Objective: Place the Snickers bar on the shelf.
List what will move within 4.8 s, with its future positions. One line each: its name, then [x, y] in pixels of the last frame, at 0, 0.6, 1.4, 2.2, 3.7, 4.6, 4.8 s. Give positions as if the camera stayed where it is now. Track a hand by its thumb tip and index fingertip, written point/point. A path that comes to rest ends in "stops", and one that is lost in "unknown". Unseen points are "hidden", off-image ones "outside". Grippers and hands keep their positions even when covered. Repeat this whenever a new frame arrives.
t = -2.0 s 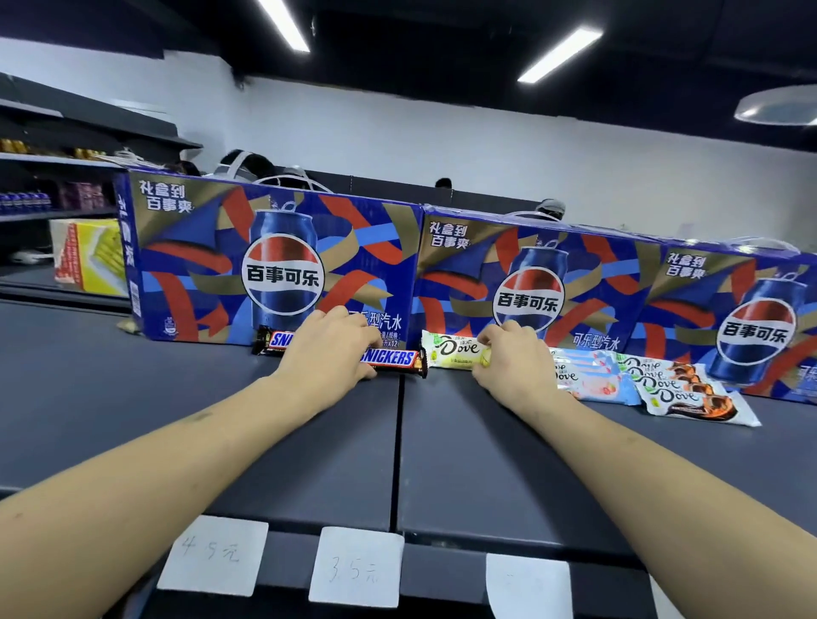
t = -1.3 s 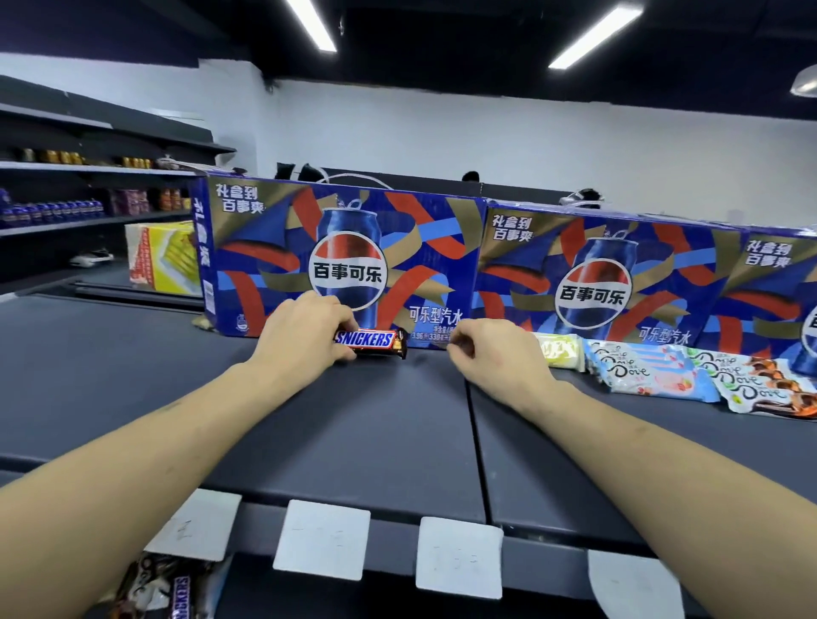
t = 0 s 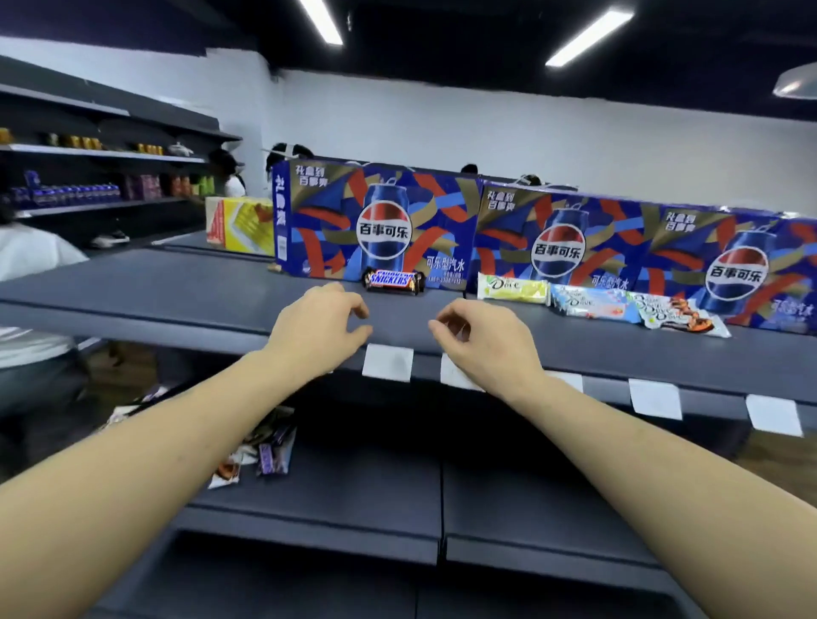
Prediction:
small Snickers bar: hidden hidden [267, 455] [319, 473] [357, 473] [349, 490] [355, 486]
blue and pink Dove chocolate bar: hidden hidden hidden [299, 463] [315, 474] [293, 483] [299, 494]
left hand: [372, 323]/[367, 312] [274, 514]/[277, 486] [242, 488]/[242, 454] [277, 487]/[287, 451] [317, 479]/[308, 459] [285, 495]/[286, 472] [286, 512]/[287, 482]
right hand: [434, 321]/[442, 328] [325, 506]/[340, 466] [257, 476]/[275, 442] [318, 487]/[319, 464] [376, 474]/[372, 459] [360, 504]/[364, 482] [368, 502]/[369, 479]

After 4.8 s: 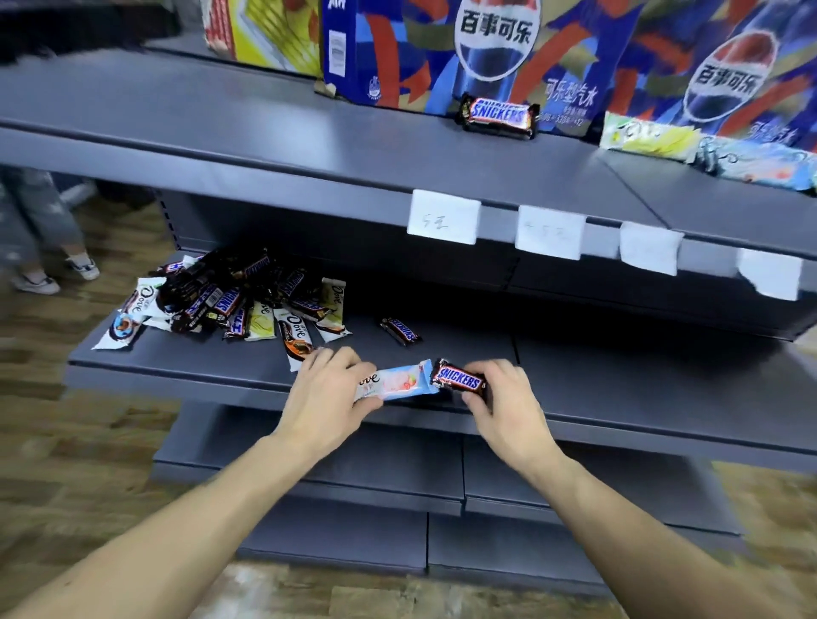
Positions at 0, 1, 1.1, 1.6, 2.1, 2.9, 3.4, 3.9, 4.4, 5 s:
small Snickers bar: [460, 378] outside outside [772, 145] [716, 146] [568, 124] [570, 123] [563, 127] stops
blue and pink Dove chocolate bar: [389, 383] [743, 312] [745, 279] [664, 154] [619, 136] [553, 133] [553, 131] [689, 154] [775, 176] [765, 169]
left hand: [379, 401]/[373, 371] [708, 332]/[710, 267] [708, 299]/[710, 236] [639, 170]/[638, 125] [597, 146]/[601, 109] [542, 133]/[544, 98] [543, 132]/[542, 97] [685, 153]/[681, 121] [765, 184]/[764, 153] [775, 175]/[758, 142]
right hand: [466, 391]/[464, 368] outside outside [771, 169]/[777, 140] [721, 158]/[719, 139] [573, 133]/[570, 113] [581, 131]/[584, 104] [723, 152]/[719, 133] outside outside

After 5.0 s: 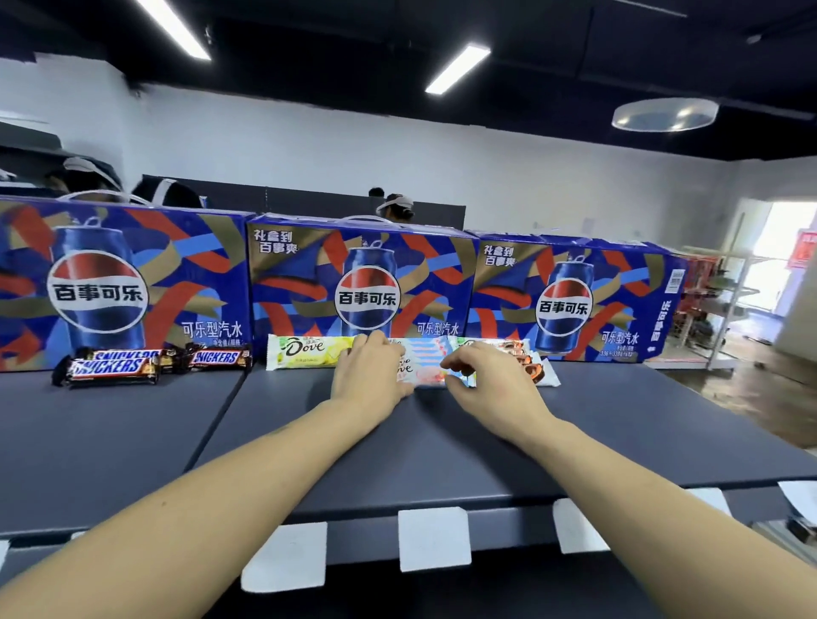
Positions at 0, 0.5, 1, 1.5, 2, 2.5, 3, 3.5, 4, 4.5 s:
left hand: [416, 379]/[402, 348] [370, 465]/[365, 416] outside outside outside outside outside outside outside outside
right hand: [451, 378]/[443, 365] [378, 455]/[387, 418] outside outside outside/[81, 611] outside outside outside outside outside

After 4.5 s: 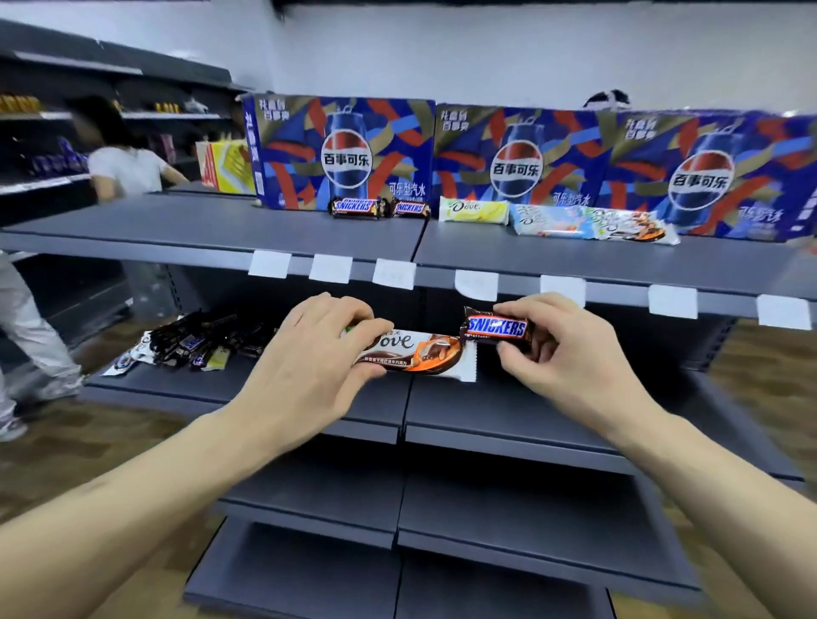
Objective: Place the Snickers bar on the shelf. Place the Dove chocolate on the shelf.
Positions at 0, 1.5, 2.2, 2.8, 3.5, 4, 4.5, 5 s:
small Snickers bar: [497, 327] [410, 214] stops
white and brown Dove chocolate bar: [411, 351] [378, 217] [443, 210] [616, 232] [639, 233] stops
left hand: [379, 362]/[382, 322] [363, 230]/[365, 205] [426, 220]/[429, 197] [598, 237]/[597, 218] [633, 241]/[621, 231] [599, 250]/[596, 231] [392, 347]/[398, 326] [264, 402]/[266, 382]
right hand: [506, 351]/[494, 316] [413, 221]/[413, 207] [468, 207]/[469, 194] [658, 213]/[654, 213] [687, 217]/[679, 214] [627, 238]/[625, 233] [424, 348]/[424, 333] [307, 396]/[310, 370]

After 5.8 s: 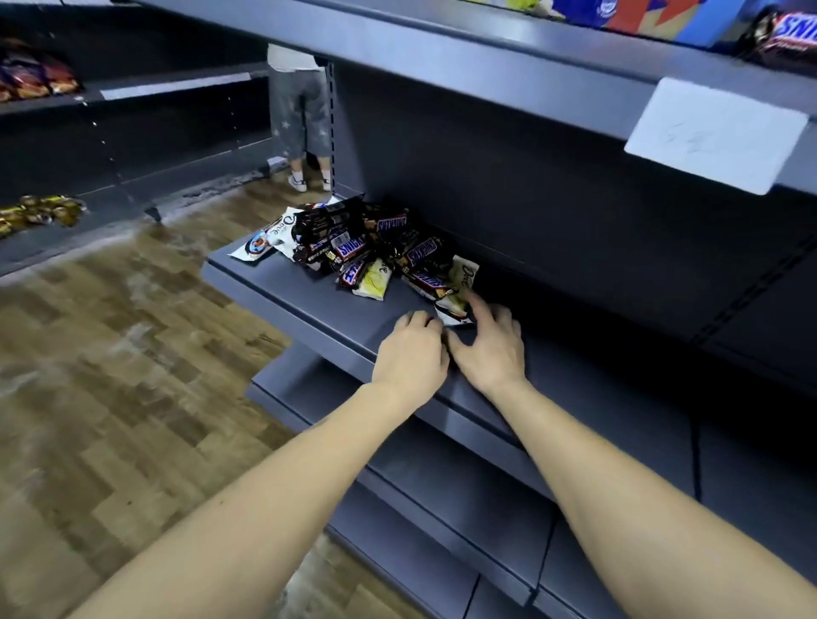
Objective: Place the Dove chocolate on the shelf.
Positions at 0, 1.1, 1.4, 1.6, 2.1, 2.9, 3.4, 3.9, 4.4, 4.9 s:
white and brown Dove chocolate bar: [447, 314] [532, 414] [540, 430] [561, 454] outside hidden outside outside outside outside
yellow Dove chocolate bar: [457, 285] [591, 411] [593, 410] [623, 433] outside hidden outside outside outside outside
left hand: [441, 343]/[439, 318] [512, 408]/[524, 354] [509, 420]/[524, 384] [516, 445]/[537, 406] outside unknown
right hand: [448, 329]/[467, 289] [605, 449]/[622, 407] [608, 453]/[627, 411] [638, 482]/[665, 429] outside unknown

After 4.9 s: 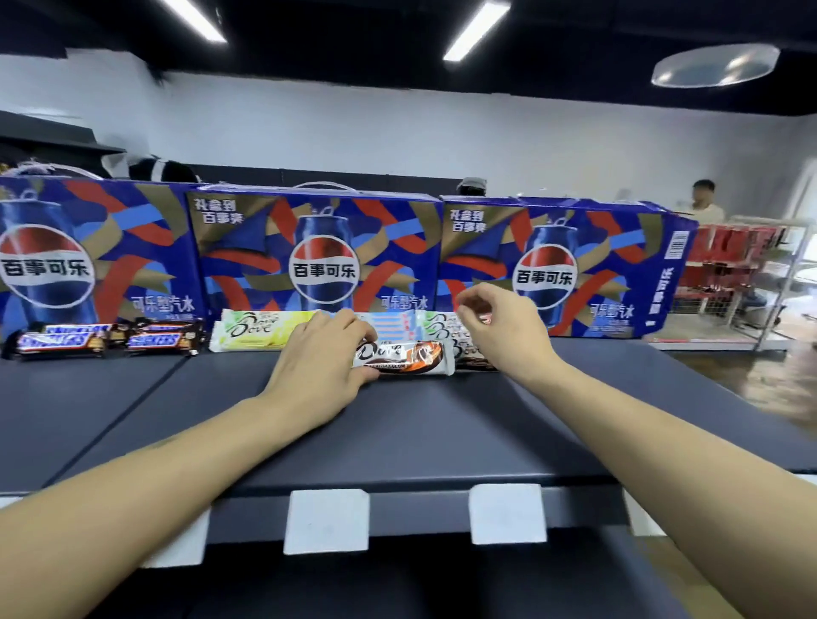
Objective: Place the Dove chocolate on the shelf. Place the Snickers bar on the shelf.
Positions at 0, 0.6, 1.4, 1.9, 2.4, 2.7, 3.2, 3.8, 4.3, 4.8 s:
white and brown Dove chocolate bar: [400, 357] [482, 363] [471, 370] [471, 370] hidden hidden hidden hidden hidden hidden
left hand: [381, 369]/[375, 338] [459, 368]/[453, 338] [358, 447]/[360, 396] outside outside outside outside outside outside outside
right hand: [463, 308]/[458, 302] [527, 313]/[519, 311] [376, 420]/[390, 378] outside outside outside outside outside outside outside/[41, 616]

